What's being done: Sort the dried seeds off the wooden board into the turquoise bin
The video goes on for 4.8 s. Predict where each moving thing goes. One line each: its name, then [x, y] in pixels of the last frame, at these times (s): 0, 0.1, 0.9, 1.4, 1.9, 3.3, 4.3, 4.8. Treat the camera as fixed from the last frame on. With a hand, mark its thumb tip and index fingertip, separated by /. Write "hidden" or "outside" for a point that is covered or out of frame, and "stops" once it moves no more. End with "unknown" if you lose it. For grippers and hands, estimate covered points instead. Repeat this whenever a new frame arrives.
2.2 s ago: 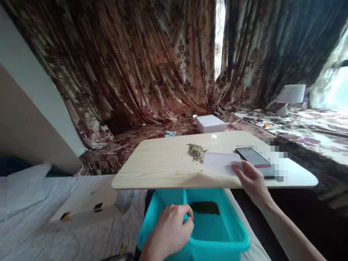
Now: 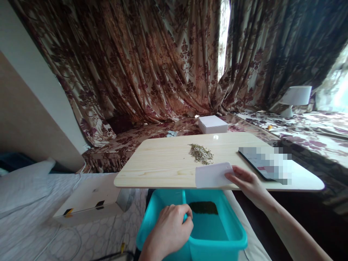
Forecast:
translucent white plastic scraper: [214, 175] [223, 166] [218, 160] [218, 162] [226, 162] [230, 177] [224, 166] [222, 171]
turquoise two-compartment bin: [192, 225] [193, 225] [201, 227] [201, 226] [200, 220] [224, 223] stops
left hand: [187, 217]/[193, 221] [188, 218]/[194, 221] [196, 221]/[202, 225] [195, 221]/[201, 224] [199, 220]/[205, 222] [226, 227]/[229, 229] stops
right hand: [225, 173]/[222, 171] [235, 168]/[234, 166] [229, 162]/[227, 159] [231, 164]/[228, 161] [238, 166]/[237, 163] [245, 180]/[243, 178] [235, 169]/[233, 168] [233, 174]/[233, 171]

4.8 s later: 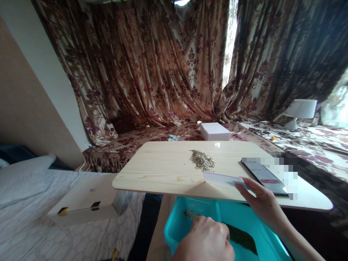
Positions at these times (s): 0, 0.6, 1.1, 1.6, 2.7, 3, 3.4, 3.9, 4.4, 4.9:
translucent white plastic scraper: [223, 181] [218, 179] [215, 193] [224, 172] [222, 175] [218, 174] [219, 175] [216, 171] [220, 177] [219, 180]
right hand: [235, 184]/[235, 181] [228, 182]/[228, 182] [228, 194]/[226, 192] [236, 176]/[234, 173] [236, 179]/[234, 177] [233, 179]/[230, 176] [232, 178]/[229, 176] [230, 174]/[227, 171] [236, 183]/[231, 178] [233, 183]/[230, 181]

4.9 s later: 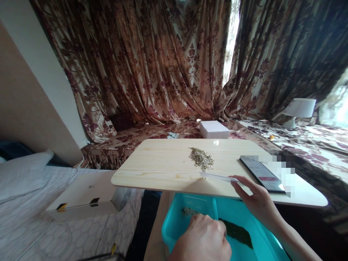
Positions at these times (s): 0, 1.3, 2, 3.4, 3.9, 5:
translucent white plastic scraper: [218, 178] [220, 172] [220, 172] [224, 180] [228, 174] [225, 169]
turquoise two-compartment bin: [220, 232] [199, 232] [194, 234] [192, 232] [194, 233] [200, 233]
left hand: [222, 236]/[222, 238] [192, 231]/[199, 232] [187, 230]/[195, 231] [187, 228]/[193, 230] [189, 228]/[196, 232] [195, 229]/[201, 232]
right hand: [232, 180]/[229, 178] [233, 177]/[231, 175] [233, 176]/[231, 175] [237, 184]/[236, 182] [241, 179]/[239, 176] [235, 173]/[234, 170]

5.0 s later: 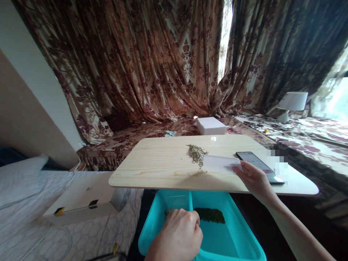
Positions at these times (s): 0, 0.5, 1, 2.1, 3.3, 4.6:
translucent white plastic scraper: [222, 164] [227, 171] [226, 172] [213, 163] [214, 167] [218, 171]
left hand: [194, 224]/[200, 227] [194, 224]/[200, 226] [194, 223]/[200, 226] [193, 224]/[199, 226] [193, 223]/[198, 226] [188, 223]/[193, 225]
right hand: [231, 167]/[230, 165] [237, 174]/[237, 175] [240, 176]/[237, 174] [222, 165]/[220, 162] [225, 168]/[221, 165] [229, 173]/[228, 173]

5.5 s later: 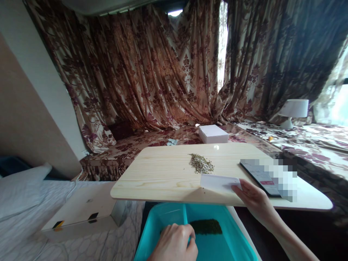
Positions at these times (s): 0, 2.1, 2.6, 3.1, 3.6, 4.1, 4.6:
translucent white plastic scraper: [220, 183] [229, 163] [230, 162] [232, 171] [231, 170] [233, 172] [230, 176]
turquoise two-compartment bin: [192, 240] hidden hidden hidden [208, 231] [207, 232] [194, 232]
right hand: [232, 186]/[228, 184] [234, 167]/[233, 166] [238, 169]/[235, 166] [244, 178]/[242, 175] [242, 176]/[239, 172] [245, 177]/[242, 174] [242, 178]/[238, 174]

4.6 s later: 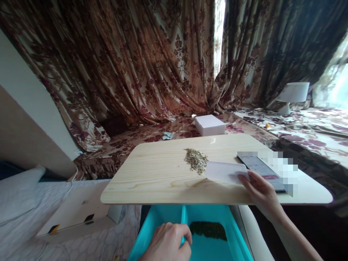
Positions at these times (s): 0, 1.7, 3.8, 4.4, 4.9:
translucent white plastic scraper: [227, 173] [237, 182] [227, 172] [220, 164] [217, 166]
turquoise two-compartment bin: [189, 237] [187, 227] hidden hidden [186, 224]
right hand: [239, 176]/[235, 171] [251, 186]/[252, 181] [240, 173]/[238, 170] [229, 168]/[230, 165] [226, 169]/[226, 166]

